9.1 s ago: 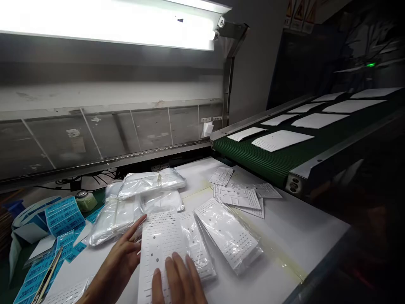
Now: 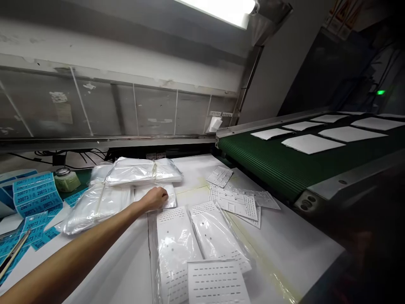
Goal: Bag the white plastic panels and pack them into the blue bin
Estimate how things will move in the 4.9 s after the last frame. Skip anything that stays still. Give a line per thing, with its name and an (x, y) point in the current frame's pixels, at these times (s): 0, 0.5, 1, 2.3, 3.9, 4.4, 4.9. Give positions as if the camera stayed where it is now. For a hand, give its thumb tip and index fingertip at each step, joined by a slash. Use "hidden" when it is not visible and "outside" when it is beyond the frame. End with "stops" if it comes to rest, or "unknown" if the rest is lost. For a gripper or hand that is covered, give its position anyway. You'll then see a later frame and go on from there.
white slotted plastic panel: hidden hidden (228, 247) (177, 239) outside outside (119, 283)
clear plastic bag: (158, 197) (161, 197) (162, 199) (165, 203) (104, 284) (116, 273) (127, 264)
left hand: (170, 201)/(166, 201) (170, 195)/(167, 196) (171, 192)/(167, 199) (165, 172)/(165, 172) outside/(75, 280) unknown

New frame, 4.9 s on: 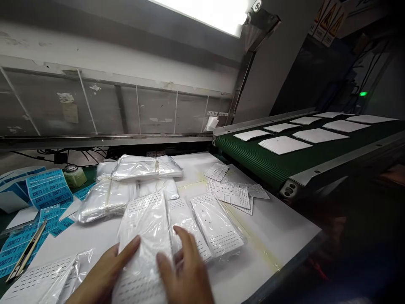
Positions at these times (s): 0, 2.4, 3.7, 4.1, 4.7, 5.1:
stack of bagged white panels: (215, 224) hidden hidden outside outside outside

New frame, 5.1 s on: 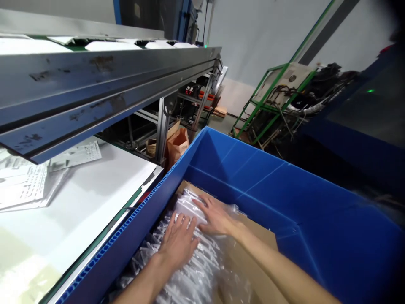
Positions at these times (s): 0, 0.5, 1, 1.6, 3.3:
left hand: (200, 237)/(198, 221) (197, 237)/(194, 220) (200, 227)/(200, 209) (204, 221)/(201, 202) outside
right hand: (202, 224)/(194, 198) (203, 202)/(204, 186) (202, 201)/(200, 202) unknown

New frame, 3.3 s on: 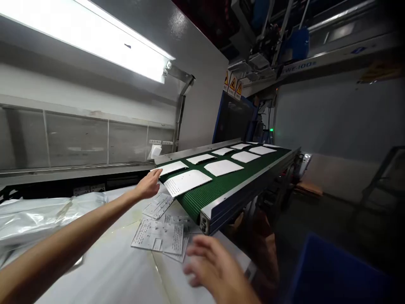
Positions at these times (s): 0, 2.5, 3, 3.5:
white slotted plastic panel: (187, 182) hidden hidden outside
clear plastic bag: hidden (29, 257) (43, 256) (35, 259)
left hand: (163, 183)/(164, 171) (62, 245)/(63, 251) (64, 244)/(62, 247) (41, 239)/(47, 240)

